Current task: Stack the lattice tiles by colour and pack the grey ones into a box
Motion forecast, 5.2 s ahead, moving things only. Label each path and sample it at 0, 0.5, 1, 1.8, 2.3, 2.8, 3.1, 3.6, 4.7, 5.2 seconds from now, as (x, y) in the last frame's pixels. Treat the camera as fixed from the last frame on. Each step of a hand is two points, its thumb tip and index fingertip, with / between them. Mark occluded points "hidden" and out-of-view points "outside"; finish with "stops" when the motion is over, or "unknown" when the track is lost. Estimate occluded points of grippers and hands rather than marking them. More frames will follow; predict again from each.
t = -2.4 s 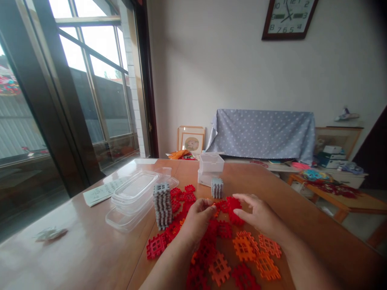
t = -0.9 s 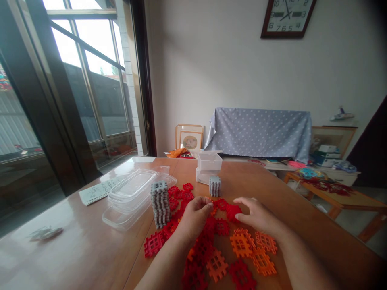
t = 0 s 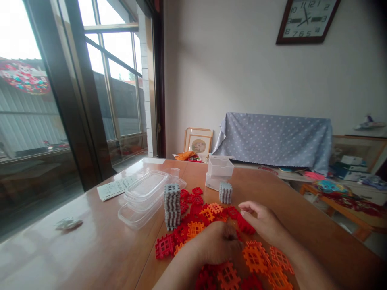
red lattice tile: hidden hidden (191, 202) (225, 203) (235, 213) (253, 211) (254, 214) (252, 215) (246, 217) (246, 217)
left hand: (243, 247)/(237, 257) (246, 273)/(241, 279) (241, 271)/(240, 272) (214, 198)/(228, 219) (226, 212)/(223, 215) (232, 211)/(229, 215) (229, 207)/(226, 212) (231, 208)/(227, 214) (159, 191)/(180, 196) (163, 189)/(181, 194)
right hand: (243, 212)/(239, 209) (203, 206)/(202, 207) (202, 208)/(203, 210) (236, 201)/(236, 200) (242, 226)/(235, 205) (253, 224)/(247, 210) (257, 223)/(253, 211) (253, 225)/(249, 212) (201, 211)/(199, 212) (194, 211)/(194, 210)

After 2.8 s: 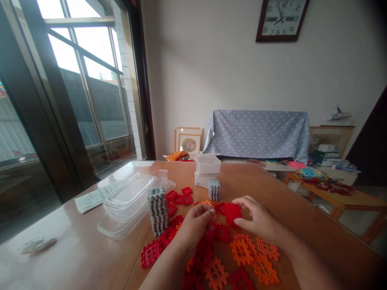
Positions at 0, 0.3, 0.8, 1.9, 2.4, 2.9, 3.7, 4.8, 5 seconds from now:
red lattice tile: (233, 209) (237, 210) (234, 212) (226, 216) (226, 216) (226, 216) hidden hidden hidden
red lattice tile: hidden hidden hidden (178, 221) (178, 220) (193, 192) (217, 217) (235, 211) (235, 212)
left hand: (216, 210)/(215, 214) (213, 207)/(212, 211) (215, 207)/(213, 213) (135, 199)/(160, 201) (139, 196)/(161, 199) (169, 192)/(180, 203) (215, 218)/(209, 208) (207, 202)/(204, 202) (206, 202)/(203, 201)
right hand: (238, 220)/(233, 206) (243, 218)/(240, 207) (240, 220)/(236, 208) (188, 212)/(187, 214) (183, 213)/(182, 212) (200, 191)/(198, 189) (227, 228)/(219, 208) (243, 219)/(236, 205) (243, 219)/(237, 205)

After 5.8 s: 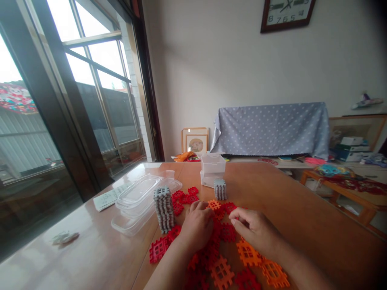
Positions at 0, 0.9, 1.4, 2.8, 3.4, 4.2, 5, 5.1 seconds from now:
red lattice tile: hidden hidden hidden hidden (218, 207) (248, 202) (242, 210) (242, 210)
left hand: (212, 220)/(216, 220) (213, 215)/(210, 205) (201, 211)/(203, 202) (219, 227)/(219, 227) (210, 202)/(210, 205) (214, 204)/(215, 205) (204, 200)/(204, 201) (201, 201)/(202, 200)
right hand: (235, 221)/(232, 225) (238, 217)/(235, 222) (238, 216)/(236, 221) (240, 214)/(237, 219) (233, 218)/(228, 206) (251, 212)/(247, 196) (247, 207)/(245, 196) (248, 204)/(245, 195)

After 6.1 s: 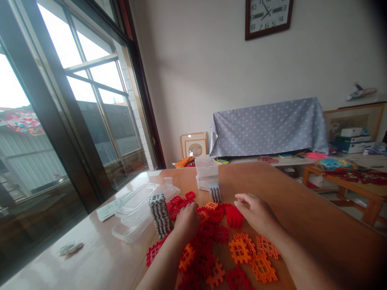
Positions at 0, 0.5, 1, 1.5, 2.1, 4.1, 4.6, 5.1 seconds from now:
red lattice tile: hidden hidden hidden hidden (205, 199) (233, 210) stops
left hand: (197, 215)/(199, 208) (200, 214)/(202, 206) (197, 209)/(198, 207) (199, 209)/(196, 205) (201, 203)/(205, 203) (216, 201)/(227, 207) (216, 200)/(228, 208) (217, 200)/(232, 206)
right hand: (238, 203)/(235, 197) (239, 202)/(236, 196) (239, 201)/(236, 196) (238, 203)/(235, 198) (232, 205)/(229, 198) (239, 199)/(239, 212) unknown

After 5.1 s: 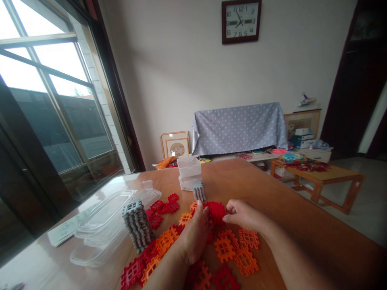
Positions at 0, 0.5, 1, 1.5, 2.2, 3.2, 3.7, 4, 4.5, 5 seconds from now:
red lattice tile: hidden hidden hidden hidden (186, 220) (216, 209) stops
left hand: (201, 202)/(216, 205) (201, 202)/(216, 206) (184, 200)/(198, 203) (197, 238)/(189, 212) (179, 219)/(182, 219) (205, 213)/(216, 208) (190, 205)/(205, 203) (171, 199)/(187, 202) (152, 199)/(170, 203) (127, 204)/(143, 209)
right hand: (225, 219)/(228, 216) (224, 217)/(226, 216) (229, 213)/(232, 216) (224, 209)/(228, 216) (226, 206)/(231, 214) (221, 211)/(223, 218) unknown

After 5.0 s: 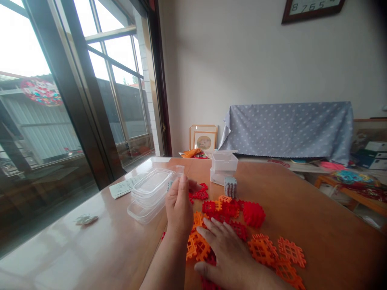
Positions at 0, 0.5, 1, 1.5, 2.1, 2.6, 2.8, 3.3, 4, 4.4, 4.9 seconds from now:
red lattice tile: hidden (204, 239) (204, 239) (204, 239) (201, 237) (199, 238) (205, 228) (219, 202) (227, 207) (248, 199) (255, 203)
left hand: (185, 178)/(196, 186) (172, 177)/(181, 183) (179, 177)/(188, 185) (191, 179)/(199, 189) (197, 180)/(204, 188) (198, 180)/(204, 190) (198, 180)/(203, 190) (208, 184)/(207, 194) (221, 204)/(221, 199) (230, 200)/(225, 196) (224, 194)/(222, 198)
right hand: (200, 269)/(197, 228) (217, 225)/(214, 225) (209, 252)/(200, 230) (208, 255)/(201, 230) (208, 246)/(201, 241) (202, 238)/(202, 239) (203, 230)/(201, 232) (224, 204)/(220, 199) (236, 214)/(232, 196) (255, 208)/(250, 192) (262, 209)/(258, 197)

